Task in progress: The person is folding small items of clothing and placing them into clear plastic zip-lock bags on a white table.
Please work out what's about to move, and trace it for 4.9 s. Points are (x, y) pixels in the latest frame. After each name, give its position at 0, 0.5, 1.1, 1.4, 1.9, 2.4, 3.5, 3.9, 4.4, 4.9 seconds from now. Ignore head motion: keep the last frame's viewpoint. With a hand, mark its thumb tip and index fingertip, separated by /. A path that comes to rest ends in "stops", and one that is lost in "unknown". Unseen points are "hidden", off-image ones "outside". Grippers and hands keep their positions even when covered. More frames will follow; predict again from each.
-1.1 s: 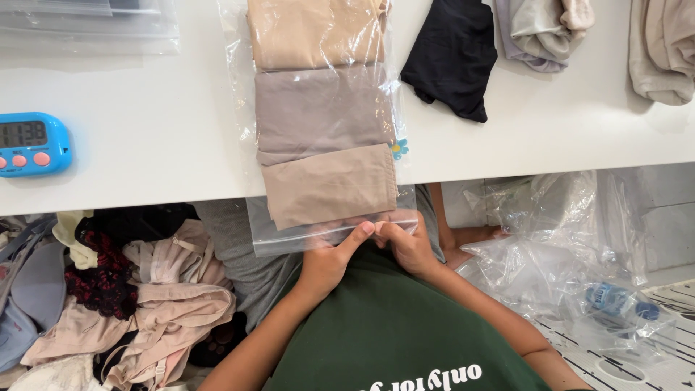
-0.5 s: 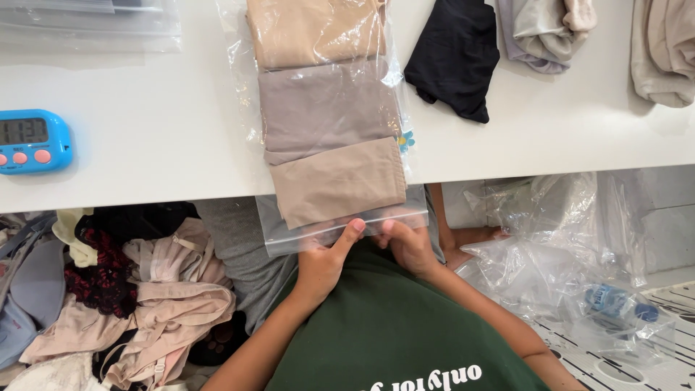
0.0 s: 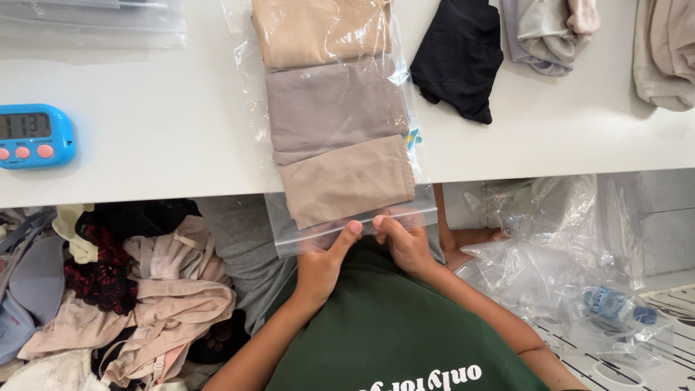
clear zip-lock bag with three folded beige and mauve garments: (336, 106) (338, 106) (341, 103) (344, 102) (345, 101) (346, 100) (350, 95) stops
left hand: (362, 221)/(361, 231) (365, 216)/(361, 228) (354, 217)/(354, 232) (349, 219)/(350, 233) (357, 222)/(355, 237) (344, 221)/(342, 244) (333, 223)/(332, 245) (345, 224)/(338, 232) (354, 226)/(347, 230) (334, 227)/(325, 239)
right hand: (375, 219)/(382, 239) (366, 221)/(373, 240) (364, 219)/(369, 238) (369, 215)/(377, 236) (363, 218)/(369, 242) (363, 215)/(369, 239) (365, 217)/(371, 234) (357, 218)/(362, 231) (354, 217)/(360, 231) (363, 213)/(364, 230)

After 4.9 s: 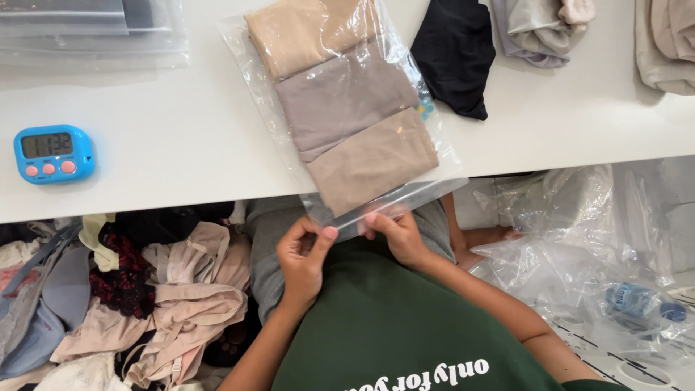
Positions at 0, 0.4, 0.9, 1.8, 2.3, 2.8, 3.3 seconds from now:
clear zip-lock bag with three folded beige and mauve garments: (345, 99) (341, 102) (341, 108) (312, 125) (29, 50) outside outside
left hand: (333, 227)/(325, 239) (329, 223)/(324, 240) (292, 222)/(309, 245) (290, 228)/(297, 212) outside outside outside
right hand: (362, 212)/(364, 229) (371, 204)/(367, 230) (434, 189)/(413, 219) (370, 241)/(369, 261) (365, 201)/(364, 213) (361, 198)/(359, 207) (359, 199)/(359, 208)

